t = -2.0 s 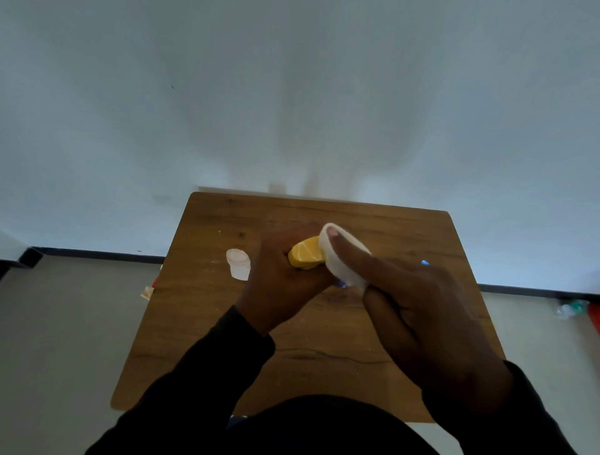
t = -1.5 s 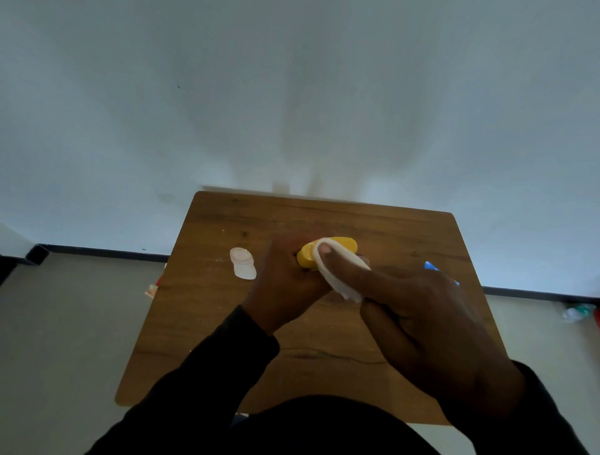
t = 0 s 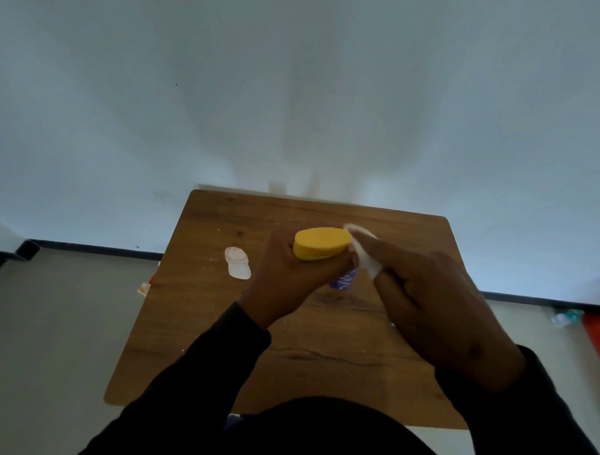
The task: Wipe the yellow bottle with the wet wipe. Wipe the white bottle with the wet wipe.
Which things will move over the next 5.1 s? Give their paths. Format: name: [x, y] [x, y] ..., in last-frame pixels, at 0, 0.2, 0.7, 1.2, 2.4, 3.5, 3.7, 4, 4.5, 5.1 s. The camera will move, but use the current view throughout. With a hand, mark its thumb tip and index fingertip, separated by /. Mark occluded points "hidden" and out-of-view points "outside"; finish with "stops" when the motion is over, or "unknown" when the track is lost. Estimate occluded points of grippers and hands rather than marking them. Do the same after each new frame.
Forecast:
yellow bottle: [322, 244] [316, 256] [312, 285] [186, 275] [183, 253] stops
white bottle: [238, 263] [238, 263] [238, 263] [238, 263] [238, 263] [238, 263] [238, 263] [238, 263] [237, 251] [305, 214]
white wet wipe: [364, 250] [383, 259] [369, 289] [232, 317] [201, 309] [196, 297] [209, 308] [244, 301] [261, 291] [346, 219]
left hand: [353, 260]/[348, 251] [354, 241]/[348, 251] [310, 237]/[336, 242] [198, 272]/[173, 258] [189, 247]/[171, 241] [185, 264]/[163, 260] [189, 283]/[178, 285] [226, 276]/[218, 263] [237, 246]/[232, 246] [314, 176]/[316, 192]
right hand: [370, 266]/[341, 216] [390, 272]/[367, 235] [358, 247]/[364, 283] [218, 306]/[216, 293] [175, 277]/[186, 260] [187, 283]/[198, 269] [203, 292]/[203, 296] [239, 282]/[248, 273] [244, 258]/[245, 243] [352, 179]/[319, 187]

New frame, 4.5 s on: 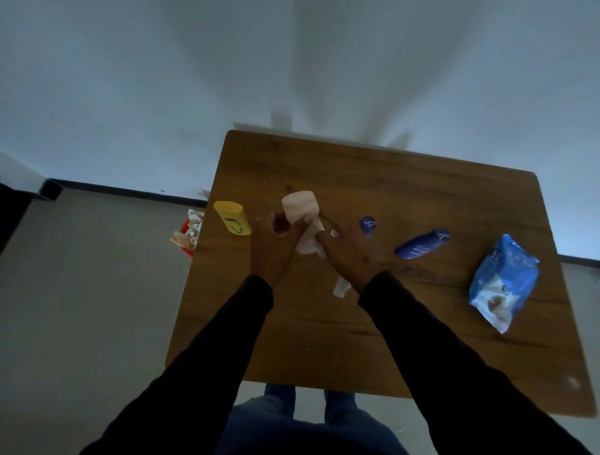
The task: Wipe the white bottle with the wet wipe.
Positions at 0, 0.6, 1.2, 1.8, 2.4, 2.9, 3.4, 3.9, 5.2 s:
white bottle: [304, 220] [450, 194] [573, 259] [587, 269] outside outside outside outside [596, 236]
white wet wipe: [337, 272] [574, 224] outside outside outside outside outside outside outside
left hand: [308, 217]/[299, 214] [517, 142]/[465, 159] outside outside outside outside outside outside outside
right hand: [317, 231]/[314, 210] outside/[536, 165] outside outside outside outside outside outside outside

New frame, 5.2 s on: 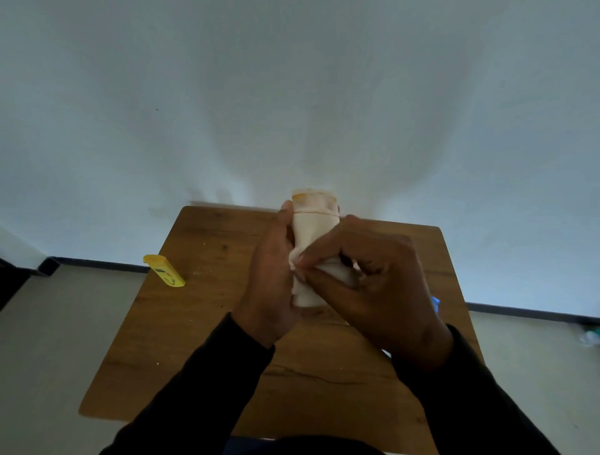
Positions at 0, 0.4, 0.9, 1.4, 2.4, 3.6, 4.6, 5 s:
white bottle: [314, 244] [309, 244] [305, 253] [301, 250] [284, 253] [297, 280] [300, 270] [295, 264]
white wet wipe: [333, 269] [346, 255] [359, 276] [357, 276] [328, 283] [323, 266] [350, 253] [343, 272]
left hand: [290, 207]/[335, 214] [280, 200]/[329, 202] [273, 210]/[327, 212] [274, 208]/[330, 215] [251, 208]/[302, 218] [284, 225]/[327, 233] [276, 216]/[314, 234] [268, 209]/[303, 226]
right hand: [305, 260]/[309, 255] [314, 241]/[319, 234] [331, 252]/[336, 251] [328, 256]/[333, 251] [297, 272]/[301, 267] [294, 250]/[298, 245] [323, 229]/[329, 230] [313, 255]/[319, 252]

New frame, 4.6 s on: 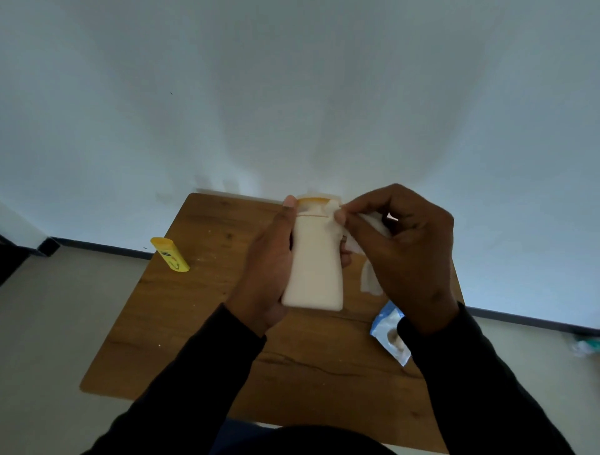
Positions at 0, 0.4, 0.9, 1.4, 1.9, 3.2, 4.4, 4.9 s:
white bottle: [316, 254] [311, 249] [311, 243] [292, 231] [310, 254] [303, 264] [290, 258] [292, 259]
white wet wipe: [368, 239] [361, 257] [349, 244] [336, 259] [350, 242] [365, 255] [330, 258] [329, 259]
left hand: [296, 199]/[331, 220] [288, 193]/[320, 213] [281, 196]/[321, 212] [256, 182]/[294, 201] [289, 202]/[323, 221] [306, 222]/[303, 222] [334, 262]/[331, 250] [334, 263]/[329, 253]
right hand: [342, 215]/[349, 215] [332, 239]/[339, 236] [319, 223]/[325, 222] [307, 242]/[310, 240] [328, 220]/[332, 219] [357, 226]/[363, 215] [322, 246]/[325, 242] [318, 247]/[323, 243]

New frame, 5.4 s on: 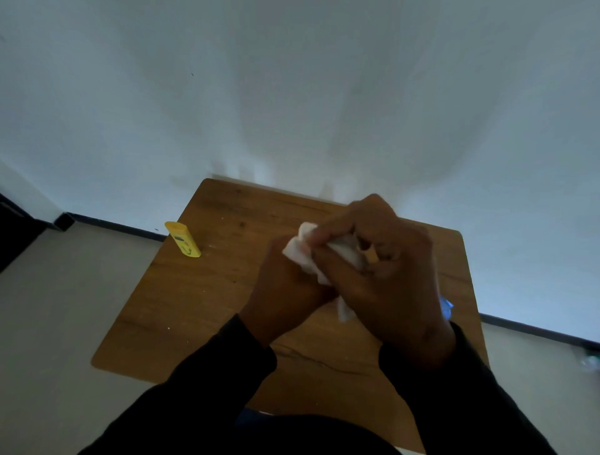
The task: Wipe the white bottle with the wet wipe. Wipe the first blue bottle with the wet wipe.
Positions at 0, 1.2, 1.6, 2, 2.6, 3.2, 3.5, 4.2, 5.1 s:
white bottle: [299, 255] [255, 231] [232, 243] [245, 252] [251, 256] [240, 252] stops
dark blue bottle: [283, 263] [283, 263] [283, 263] [283, 263] [283, 263] [283, 263] [283, 263] [279, 257] [326, 275]
white wet wipe: [325, 258] [296, 268] [236, 313] [236, 305] [234, 300] [248, 300] [280, 315] [301, 286] [340, 232]
left hand: [349, 266]/[348, 252] [266, 233]/[250, 210] [235, 245]/[229, 222] [241, 252]/[238, 236] [242, 253]/[240, 240] [239, 242]/[233, 228] [264, 258]/[262, 247] [289, 238]/[283, 238] [333, 217]/[366, 244]
right hand: [314, 242]/[314, 239] [291, 254]/[289, 228] [223, 291]/[235, 245] [223, 286]/[233, 263] [216, 283]/[231, 269] [242, 280]/[242, 264] [276, 295]/[272, 283] [293, 270]/[289, 237] [354, 235]/[346, 228]

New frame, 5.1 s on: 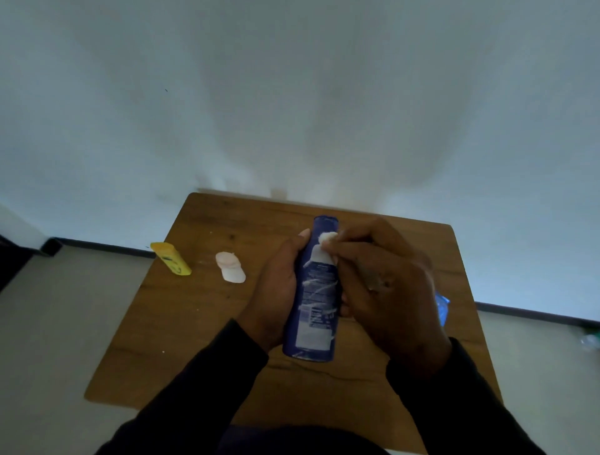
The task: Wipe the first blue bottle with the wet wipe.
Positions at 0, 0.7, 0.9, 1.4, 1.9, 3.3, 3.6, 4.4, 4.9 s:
dark blue bottle: [315, 290] [325, 297] [326, 293] [322, 286] [316, 277] [312, 268] stops
white wet wipe: [324, 248] [331, 259] [334, 249] [345, 258] [372, 282] [362, 317] [359, 316] [357, 327] [362, 315]
left hand: [316, 232]/[351, 259] [321, 231]/[367, 272] [321, 225]/[367, 269] [326, 218]/[371, 260] [329, 212]/[374, 254] [315, 206]/[368, 218] [311, 206]/[364, 219] [296, 201]/[350, 228] [290, 194]/[354, 228]
right hand: [338, 249]/[330, 243] [341, 262]/[329, 251] [340, 259]/[332, 244] [353, 246]/[332, 232] [370, 244]/[346, 206] [359, 297]/[321, 238] [357, 296]/[316, 240] [339, 303]/[305, 253] [356, 293]/[324, 232]

